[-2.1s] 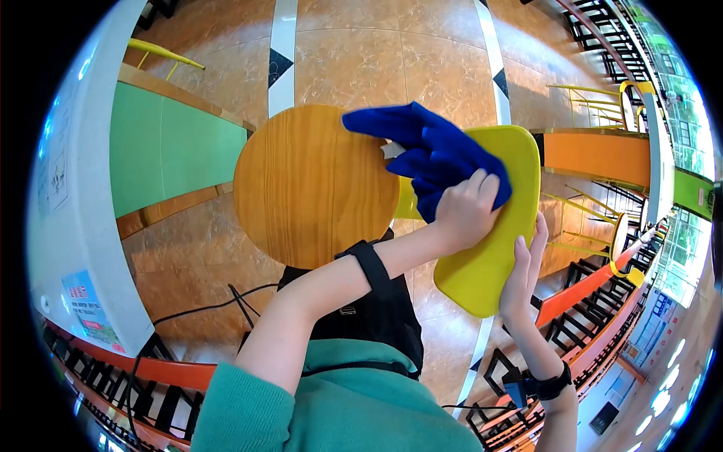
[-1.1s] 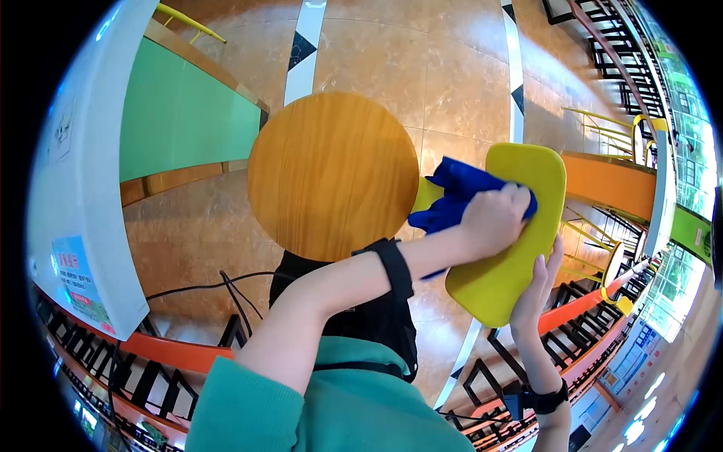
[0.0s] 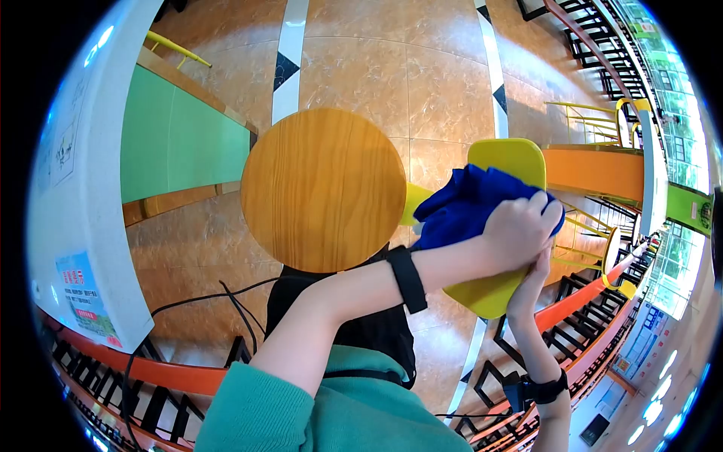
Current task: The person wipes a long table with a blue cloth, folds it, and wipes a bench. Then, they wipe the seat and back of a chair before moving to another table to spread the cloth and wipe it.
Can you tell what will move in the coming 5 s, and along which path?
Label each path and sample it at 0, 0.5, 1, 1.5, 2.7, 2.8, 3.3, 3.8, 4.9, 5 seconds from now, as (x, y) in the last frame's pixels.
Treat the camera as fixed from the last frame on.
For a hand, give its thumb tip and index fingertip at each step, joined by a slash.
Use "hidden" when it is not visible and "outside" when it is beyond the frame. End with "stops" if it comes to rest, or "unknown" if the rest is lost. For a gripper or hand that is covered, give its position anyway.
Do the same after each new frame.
blue cloth: (472, 203) (461, 126) (470, 161) (478, 144) (630, 212) (618, 149) outside outside hidden hidden
left hand: (548, 230)/(545, 218) (540, 135)/(534, 127) (534, 176)/(526, 171) (521, 137)/(511, 134) (636, 172)/(625, 167) (618, 114)/(608, 112) outside unknown
right hand: (546, 248)/(531, 226) (547, 234)/(539, 207) (545, 241)/(535, 218) (546, 245)/(532, 213) (539, 173)/(525, 162) (548, 141)/(536, 130) (574, 77)/(570, 77) outside unknown

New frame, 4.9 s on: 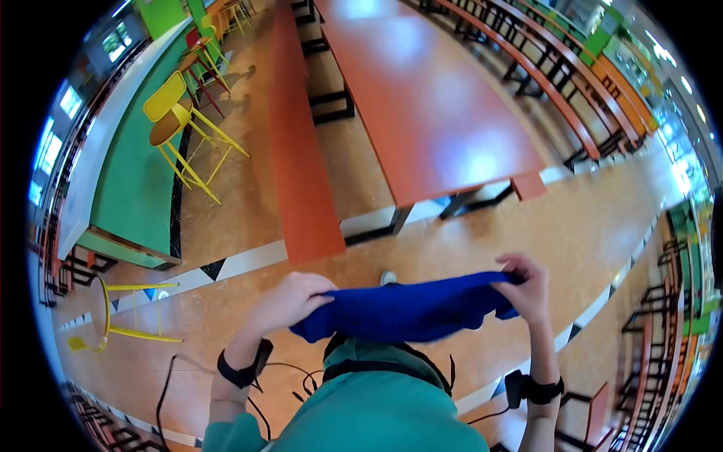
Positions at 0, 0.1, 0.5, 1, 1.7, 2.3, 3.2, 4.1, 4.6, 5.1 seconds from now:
blue cloth: (407, 310) (434, 243) (436, 126) (438, 135) (495, 142) (493, 136) (466, 143) (454, 147) (438, 120) (414, 94)
left hand: (332, 298)/(336, 288) (358, 227)/(362, 219) (433, 166)/(434, 142) (408, 174)/(404, 164) (427, 193)/(420, 177) (419, 120)/(422, 83) (417, 174)/(409, 164) (415, 158)/(399, 141) (394, 112)/(377, 100) unknown
right hand: (491, 280)/(498, 263) (514, 201)/(521, 187) (490, 157)/(486, 140) (489, 152)/(485, 134) (534, 122)/(534, 122) (532, 110)/(530, 103) (489, 150)/(483, 134) (485, 147)/(481, 133) (467, 117)/(462, 105) (444, 82)/(439, 72)

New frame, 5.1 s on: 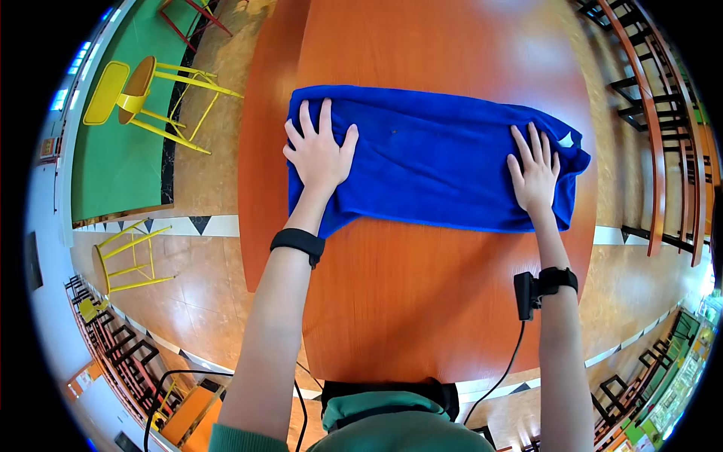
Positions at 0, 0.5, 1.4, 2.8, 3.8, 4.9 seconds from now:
blue cloth: (435, 160) (430, 93) (430, 56) (451, 301) (444, 318) (462, 138)
right hand: (511, 157)/(515, 128) (508, 92)/(509, 68) (508, 52)/(507, 33) (521, 313)/(534, 294) (530, 309)/(547, 291) (562, 144)/(570, 122)

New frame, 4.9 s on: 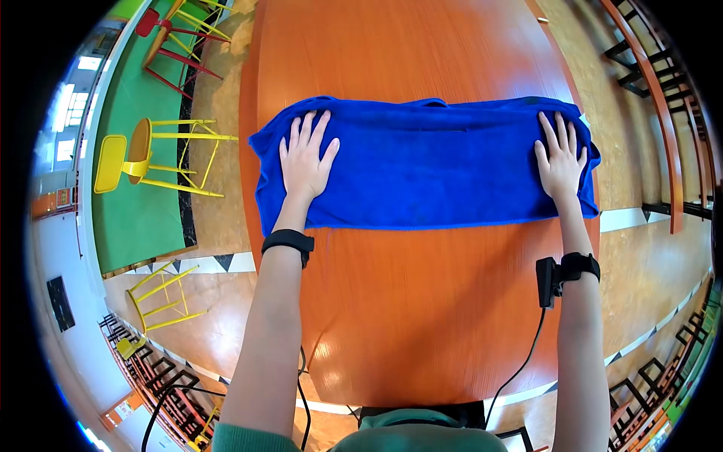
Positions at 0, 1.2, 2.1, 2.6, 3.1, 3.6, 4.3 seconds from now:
blue cloth: (427, 165) (393, 40) (392, 26) (418, 43) (441, 272) (444, 301) (442, 337)
right hand: (539, 147)/(544, 119) (493, 20)/(491, 3) (490, 6)/outside (502, 58)/(506, 36) (509, 304)/(522, 274) (505, 329)/(516, 302) (460, 384)/(477, 371)

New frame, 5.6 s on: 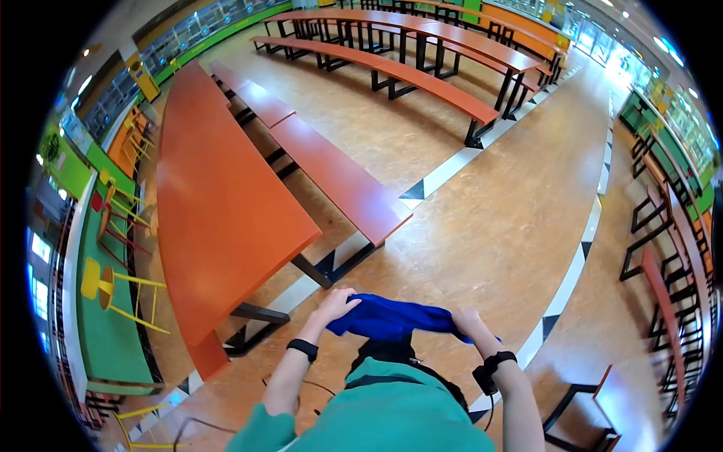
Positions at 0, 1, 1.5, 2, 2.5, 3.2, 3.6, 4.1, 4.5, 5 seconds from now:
blue cloth: (398, 318) (458, 160) (402, 88) (361, 58) (322, 49) (292, 42) (272, 42) (261, 43) (257, 41) (245, 41)
left hand: (360, 300)/(355, 297) (434, 149)/(428, 152) (381, 98)/(377, 102) (341, 60)/(338, 64) (309, 48)/(308, 52) (279, 43)/(279, 45) (260, 43)/(260, 46) (250, 45)/(250, 47) (247, 43)/(247, 44) (235, 44)/(235, 45)
right hand: (457, 321)/(456, 320) (495, 162)/(496, 161) (425, 77)/(422, 78) (383, 53)/(385, 56) (343, 47)/(344, 46) (307, 39)/(311, 40) (287, 37)/(290, 38) (275, 38)/(275, 38) (270, 37)/(271, 37) (256, 36)/(257, 37)

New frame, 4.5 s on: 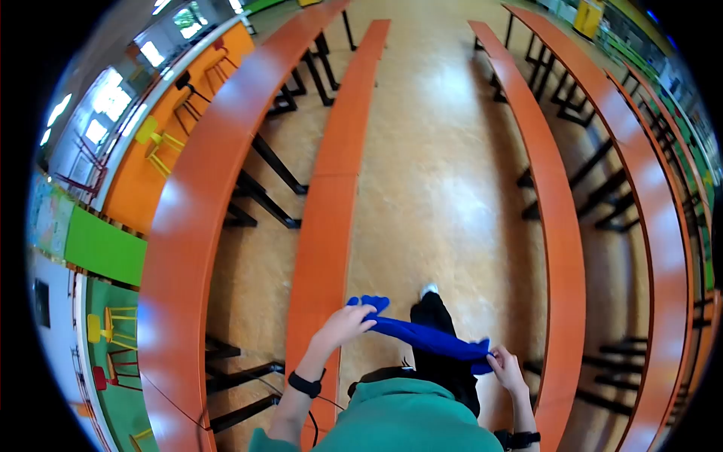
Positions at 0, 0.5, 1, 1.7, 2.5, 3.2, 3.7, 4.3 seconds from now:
blue cloth: (425, 338) (411, 169) (420, 70) (398, 29) (403, 8) outside outside outside
left hand: (373, 324)/(372, 315) (352, 163)/(351, 167) (393, 47)/(389, 51) (373, 31)/(369, 33) (384, 3)/(382, 4) outside outside outside
right hand: (489, 358)/(492, 356) (472, 165)/(475, 168) (460, 97)/(467, 94) (428, 28)/(426, 26) (428, 10)/(428, 12) (421, 2)/(422, 1) outside outside

